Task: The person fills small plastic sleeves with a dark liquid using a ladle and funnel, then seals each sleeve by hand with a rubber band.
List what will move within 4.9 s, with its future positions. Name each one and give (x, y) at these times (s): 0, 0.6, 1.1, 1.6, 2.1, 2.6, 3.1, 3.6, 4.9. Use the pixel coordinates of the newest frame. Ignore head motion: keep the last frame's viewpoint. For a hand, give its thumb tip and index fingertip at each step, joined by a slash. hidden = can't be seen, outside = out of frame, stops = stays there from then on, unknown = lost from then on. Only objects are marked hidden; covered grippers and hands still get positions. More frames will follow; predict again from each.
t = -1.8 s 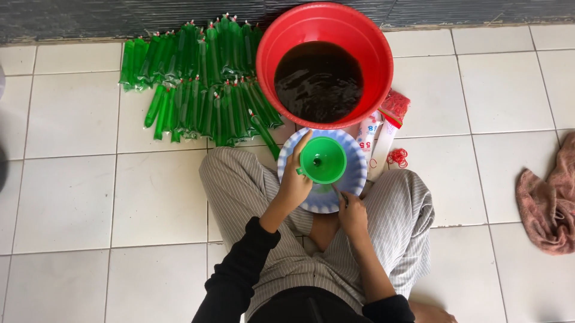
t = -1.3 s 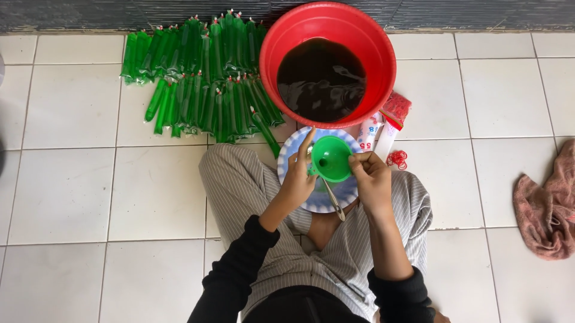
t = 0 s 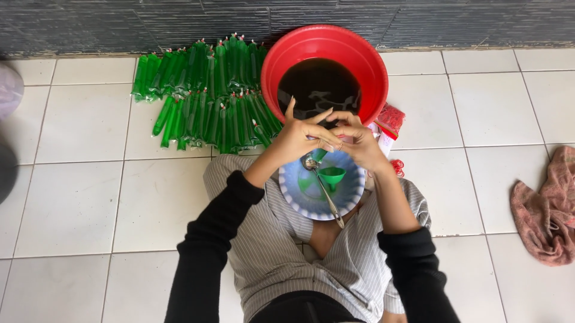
narrow plastic sleeve: (318, 156) (327, 179) (343, 167) (351, 167) (373, 159) (353, 158) (321, 171) (332, 151) (455, 199)
red rubber band: hidden hidden hidden hidden (400, 169) (365, 151) (326, 161) (385, 135) hidden
left hand: (335, 145)/(336, 140) (334, 172)/(341, 129) (348, 164)/(347, 155) (364, 170)/(360, 171) (388, 163)/(385, 164) (361, 160)/(354, 161) (325, 168)/(317, 169) (355, 134)/(348, 129) (448, 131)/(444, 122)
right hand: (327, 148)/(325, 139) (330, 168)/(331, 161) (347, 156)/(348, 154) (403, 153)/(404, 144) (394, 171)/(396, 169) (365, 151)/(368, 151) (326, 165)/(325, 167) (441, 134)/(436, 145) (444, 91)/(432, 96)

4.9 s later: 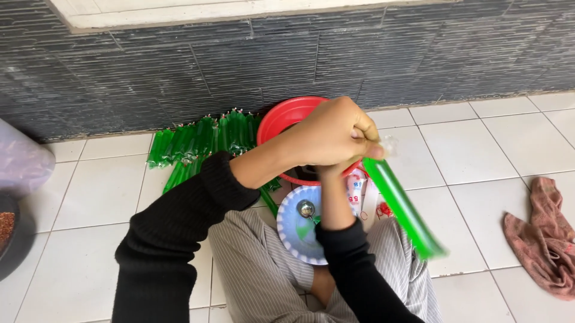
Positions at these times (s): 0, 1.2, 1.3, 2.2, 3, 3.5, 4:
narrow plastic sleeve: (402, 205) (315, 163) (312, 167) (293, 212) (312, 214) (315, 214) (314, 202)
left hand: (383, 155)/(381, 150) (323, 159)/(321, 160) (318, 165)/(316, 166) (303, 193)/(301, 197) (307, 194)/(302, 198) (318, 196)/(316, 195) (318, 181)/(317, 185)
right hand: (389, 132)/(384, 137) (315, 179)/(311, 174) (313, 178)/(307, 176) (303, 215)/(300, 218) (329, 200)/(320, 192) (320, 202)/(317, 201) (321, 191)/(321, 189)

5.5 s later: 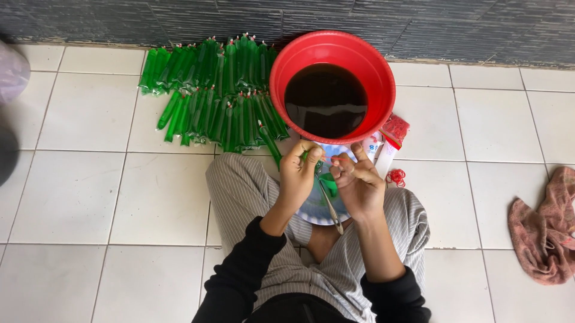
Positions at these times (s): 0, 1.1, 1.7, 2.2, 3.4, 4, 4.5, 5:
narrow plastic sleeve: (317, 167) (309, 164) (285, 183) (305, 191) (236, 130) (238, 128) hidden hidden
red rubber band: (327, 163) (321, 152) hidden hidden hidden hidden hidden hidden
left hand: (319, 147)/(323, 153) (317, 157)/(323, 120) (316, 160)/(322, 123) (320, 173)/(328, 139) (232, 122)/(230, 112) (236, 125)/(234, 117) (328, 165)/(331, 154) (376, 170)/(387, 162)
right hand: (351, 171)/(356, 149) (332, 160)/(328, 140) (317, 157)/(317, 154) (316, 173)/(317, 170) (237, 132)/(241, 119) (251, 140)/(248, 133) (348, 183)/(346, 174) (376, 181)/(375, 171)

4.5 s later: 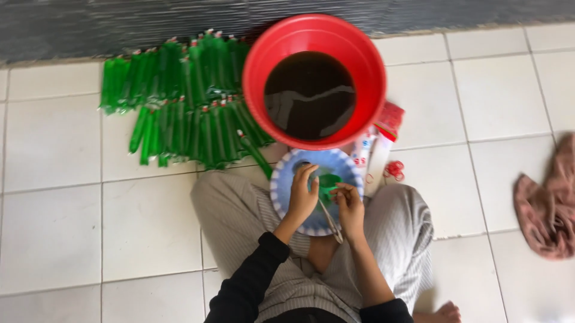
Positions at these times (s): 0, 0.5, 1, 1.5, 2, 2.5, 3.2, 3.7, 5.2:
printed packet of plastic sleeves: (361, 154) (361, 154) (379, 165) (384, 162) (384, 161) (374, 163) stops
narrow plastic sleeve: hidden hidden hidden (416, 189) (404, 192) (391, 190) (382, 188) (386, 188) (344, 210)
left hand: (317, 179)/(318, 166) (369, 173)/(381, 164) (376, 161)/(385, 142) (385, 152)/(384, 135) (388, 159)/(371, 141) (384, 191)/(384, 190) (383, 181)/(383, 180) (387, 187)/(386, 188) (325, 220)/(306, 236)
right hand: (341, 194)/(338, 185) (371, 179)/(369, 168) (388, 158)/(386, 156) (423, 191)/(425, 189) (402, 195)/(412, 184) (390, 193)/(406, 182) (380, 197)/(380, 195) (377, 191)/(380, 195) (381, 187)/(378, 190)

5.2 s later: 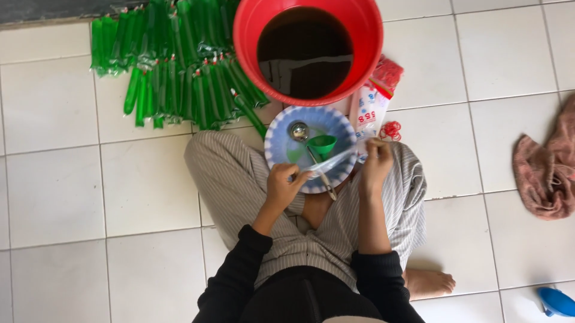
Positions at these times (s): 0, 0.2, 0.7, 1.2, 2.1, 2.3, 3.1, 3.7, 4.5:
green plastic funnel: (321, 145) (321, 145) (331, 140) (332, 145) (287, 140) (267, 139) (280, 127) (285, 118) (307, 96)
small metal ladle: (314, 160) (314, 160) (314, 160) (314, 160) (316, 159) (318, 140) (332, 71) (328, 83) (338, 114)
narrow plastic sleeve: (332, 161) (299, 165) (286, 168) (304, 160) (283, 165) (265, 163) (276, 146) (274, 138) (295, 140)
left hand: (312, 169)/(293, 185) (284, 172)/(274, 195) (287, 164)/(271, 144) (308, 162)/(296, 141) (287, 157)/(266, 132) (273, 156)/(243, 130) (277, 136)/(261, 117) (283, 129)/(272, 102) (303, 117)/(285, 87)
right hand: (372, 140)/(369, 143) (317, 150)/(320, 151) (331, 153)/(336, 151) (336, 163)/(340, 164) (317, 172)/(327, 170) (331, 164)/(336, 161) (348, 87)/(351, 86) (353, 86)/(355, 85) (377, 143)/(381, 137)

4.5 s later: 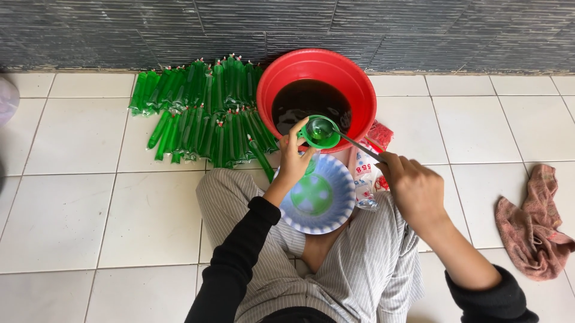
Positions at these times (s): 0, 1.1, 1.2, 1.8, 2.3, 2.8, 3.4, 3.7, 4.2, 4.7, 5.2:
green plastic funnel: (321, 134) (301, 117) (301, 117) (300, 121) (325, 126) (328, 120) (318, 116) (310, 116) (305, 116) (303, 120) (315, 128)
small metal ladle: (350, 141) (338, 139) (334, 144) (351, 129) (358, 125) (359, 126) (376, 104) (348, 128) (336, 137) (354, 119) (346, 127)
narrow plastic sleeve: (310, 166) (298, 141) (298, 141) (297, 146) (317, 149) (318, 154) (308, 147) (302, 143) (298, 142) (296, 151) hidden
left hand: (318, 148)/(307, 122) (300, 131)/(288, 106) (299, 130)/(288, 106) (298, 136)/(287, 109) (321, 140)/(313, 111) (329, 132)/(316, 104) (317, 131)/(308, 105) (312, 129)/(299, 102) (308, 128)/(294, 103) (303, 133)/(290, 110) (312, 139)/(302, 113)
right hand: (382, 166)/(385, 161) (352, 145)/(352, 145) (346, 143)/(349, 146) (376, 126)/(379, 127) (392, 122)/(396, 124) (392, 147)/(399, 143) (398, 131)/(407, 132) (363, 140)/(366, 138) (347, 137)/(352, 137) (377, 118)/(383, 120) (379, 128)/(384, 127)

